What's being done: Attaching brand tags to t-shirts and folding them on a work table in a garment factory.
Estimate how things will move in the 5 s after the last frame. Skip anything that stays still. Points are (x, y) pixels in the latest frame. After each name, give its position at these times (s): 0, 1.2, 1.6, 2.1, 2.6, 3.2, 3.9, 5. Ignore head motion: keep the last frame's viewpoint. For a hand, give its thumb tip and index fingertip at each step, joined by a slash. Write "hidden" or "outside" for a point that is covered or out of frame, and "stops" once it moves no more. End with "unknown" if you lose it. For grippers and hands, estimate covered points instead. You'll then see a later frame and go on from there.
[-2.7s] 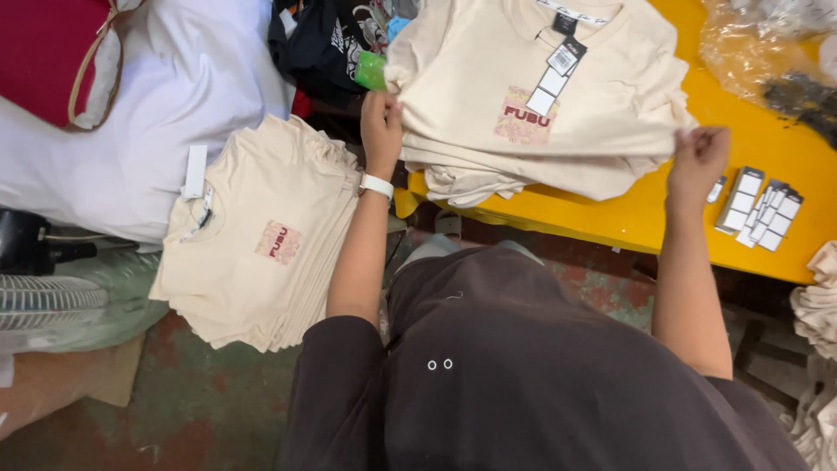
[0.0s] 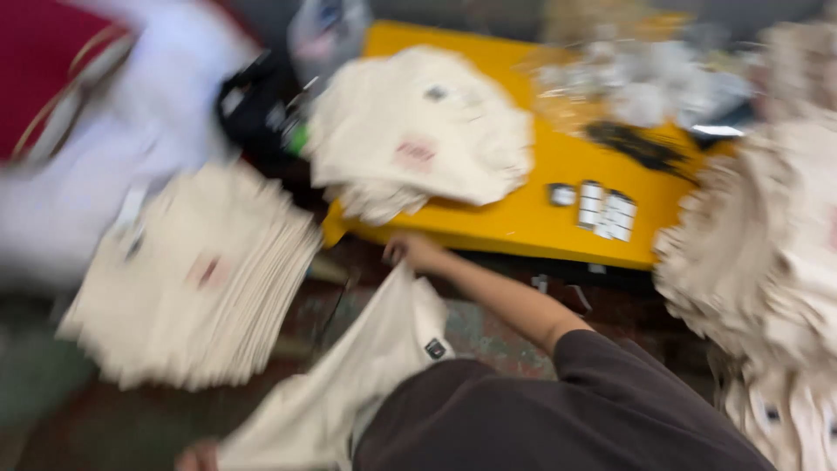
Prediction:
cream FUBU t-shirt: (353, 379) (138, 227) (183, 261) stops
folded pink t-shirt with white paper: hidden outside outside (69, 297) (180, 189) (443, 112) (443, 117) (429, 101)
small barcode tag: hidden hidden (14, 401) (96, 286) (217, 186) (451, 105) (426, 118) (412, 111)
long black-and-white brand tag: hidden outside outside (100, 247) (200, 155) (431, 60) (409, 91) hidden
left hand: (195, 451)/(194, 445) (80, 411)/(75, 390) (268, 369)/(269, 369) (254, 328)/(256, 325) (223, 243)/(252, 236) (447, 166)/(446, 167) (381, 138)/(367, 133) (382, 130)/(371, 127)
right hand: (402, 264)/(384, 257) (233, 146)/(221, 150) (174, 249)/(184, 262) (70, 269)/(73, 260) (220, 179)/(209, 154) (449, 92)/(440, 84) (496, 123)/(500, 121) (433, 114)/(430, 106)

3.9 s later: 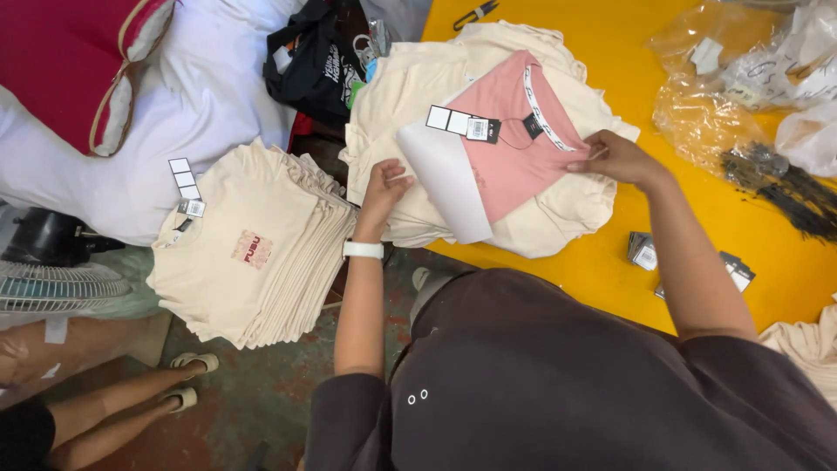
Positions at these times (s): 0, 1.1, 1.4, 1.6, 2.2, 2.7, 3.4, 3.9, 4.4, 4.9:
folded pink t-shirt with white paper: (497, 147) (473, 141) (470, 142) (471, 142) (476, 135) stops
black thread snips: (476, 14) (476, 14) (476, 14) (475, 11) outside (449, 121) (459, 110) stops
small barcode tag: (483, 130) (457, 134) (456, 136) (462, 141) (453, 131) (462, 128) (470, 128) stops
long black-and-white brand tag: (451, 120) hidden hidden hidden (420, 121) stops
left hand: (410, 176)/(399, 160) (405, 182)/(394, 175) (418, 66)/(415, 56) (473, 20)/(465, 11) (452, 16)/outside (457, 127)/(448, 125) (463, 115)/(456, 119) stops
right hand: (570, 162)/(583, 146) (479, 153)/(476, 143) (487, 135)/(485, 128) (465, 173)/(469, 161) (479, 116)/(467, 115) (471, 108)/(471, 107) stops

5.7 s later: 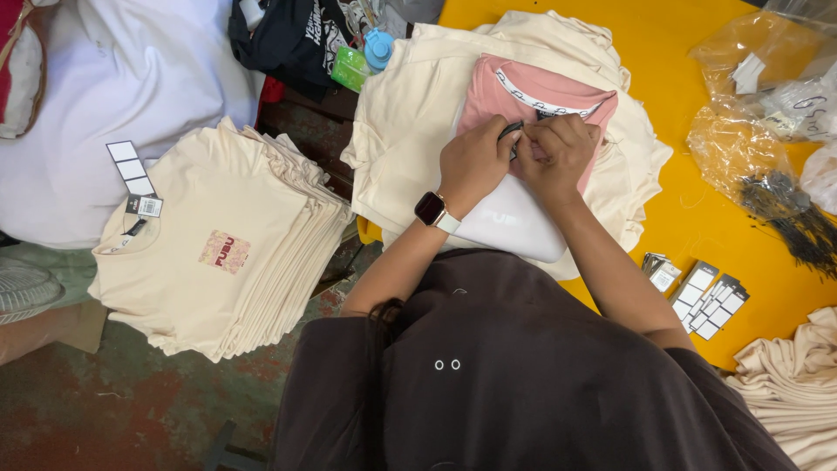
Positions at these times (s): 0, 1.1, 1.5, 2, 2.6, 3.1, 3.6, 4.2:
black thread snips: (510, 128) (516, 125) (518, 124) (527, 139) (523, 141) (498, 128) (508, 143) (534, 150)
small barcode tag: hidden (517, 153) (517, 158) (525, 161) (525, 161) (525, 161) (525, 161) (545, 171)
thin black tag string: hidden hidden hidden hidden hidden (548, 121) (538, 124) (581, 176)
left hand: (516, 133)/(502, 143) (504, 131)/(502, 132) (526, 139)/(520, 118) (513, 144)/(523, 135) (508, 149)/(518, 142) (511, 134)/(499, 131) (504, 151)/(508, 144) (524, 158)/(531, 150)
right hand: (519, 127)/(526, 136) (533, 134)/(537, 135) (538, 128)/(537, 133) (537, 138)/(546, 145) (538, 132)/(543, 142) (567, 114)/(548, 115) (557, 141)/(565, 140) (578, 179)/(591, 185)

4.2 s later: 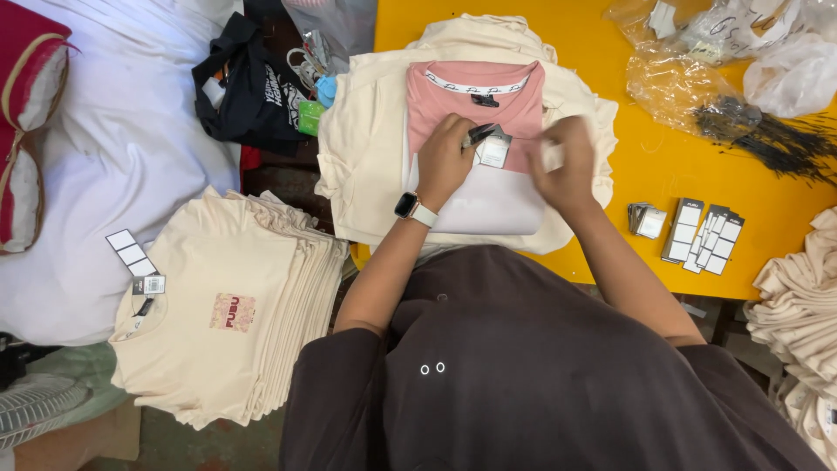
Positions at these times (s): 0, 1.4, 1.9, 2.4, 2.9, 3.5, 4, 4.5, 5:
black thread snips: (479, 133) (479, 112) (471, 151) (452, 146) (436, 139) (475, 174) (434, 166) (448, 132) (445, 144)
small barcode tag: (494, 149) (549, 119) (525, 111) (531, 100) (619, 121) (638, 164) stops
thin black tag string: (521, 140) hidden hidden hidden (505, 186) (505, 186) (489, 177) (501, 135) (510, 137)
left hand: (472, 143)/(475, 134) (479, 124)/(474, 110) (475, 157)/(477, 147) (456, 134)/(469, 131) (447, 138)/(454, 129) (486, 175)/(490, 168) (439, 170)/(443, 164) (442, 144)/(451, 133) (441, 155)/(449, 145)
right hand: (522, 145)/(535, 147) (539, 137)/(554, 88) (514, 126)/(528, 84) (517, 106)/(524, 86) (626, 120)/(640, 107) (640, 131)/(654, 122) (544, 192)/(535, 187) (538, 163)/(541, 156) (552, 187)/(548, 175)

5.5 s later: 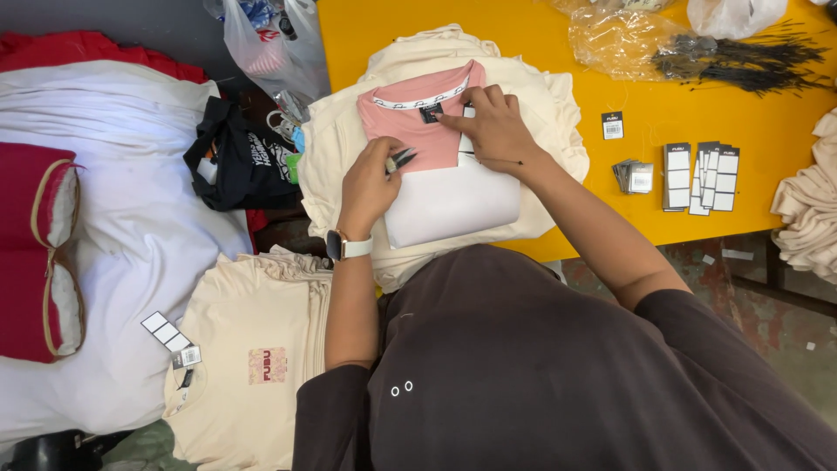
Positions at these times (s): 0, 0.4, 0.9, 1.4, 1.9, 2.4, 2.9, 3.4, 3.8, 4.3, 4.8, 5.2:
black thread snips: (400, 160) (420, 147) (418, 150) (363, 45) stops
thin black tag string: (497, 160) (482, 168) stops
left hand: (396, 172)/(400, 149) (410, 165)/(411, 143) (416, 165)/(407, 149) (362, 51)/(354, 44) outside (511, 62)/(508, 22) (805, 6)/outside outside outside (801, 10)/(795, 7) outside outside
right hand: (468, 127)/(440, 117) (523, 138)/(511, 124) (513, 179)/(512, 167) (518, 176)/(514, 167) (523, 177)/(514, 166) (555, 162)/(538, 146) outside outside outside outside outside outside

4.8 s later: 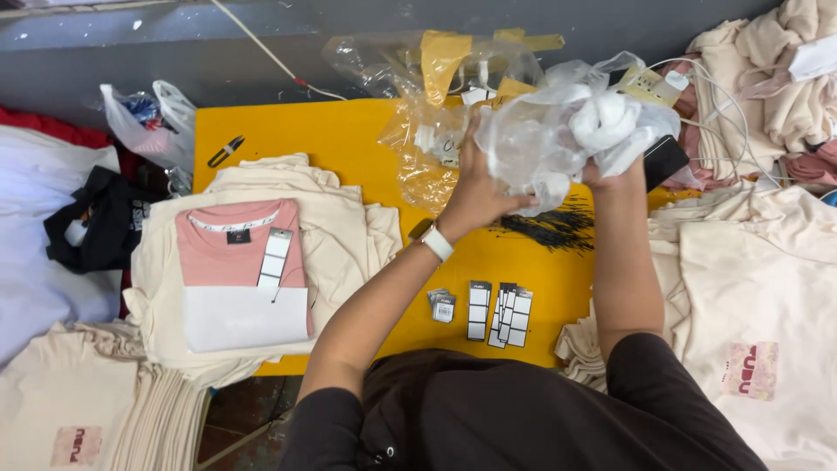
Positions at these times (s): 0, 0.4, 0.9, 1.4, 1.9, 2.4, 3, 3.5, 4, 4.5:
large white plastic bag: (556, 131) (481, 146) (414, 136) (360, 160) (380, 172) (386, 167) (544, 72) (553, 121) (549, 111) (549, 111)
small white plastic bag: (526, 184) (526, 184) (526, 184) (526, 184) (526, 184) (526, 184) (526, 184) (529, 206) (578, 181) (457, 172)
left hand: (538, 201)/(495, 122) (428, 148)/(439, 133) (342, 151)/(346, 140) (302, 173)/(325, 166) (390, 210)/(367, 185) (384, 210)/(375, 188) (527, 94)/(502, 50) (560, 142)/(554, 113) (562, 210)/(570, 148) (450, 174)/(455, 164)
right hand: (632, 84)/(600, 93) (579, 121)/(531, 122) (522, 183)/(468, 198) (408, 230)/(411, 204) (406, 219)/(409, 213) (428, 207)/(422, 206) (560, 147)/(572, 124) (544, 200)/(548, 179) (606, 146)/(572, 133) (493, 197)/(500, 183)

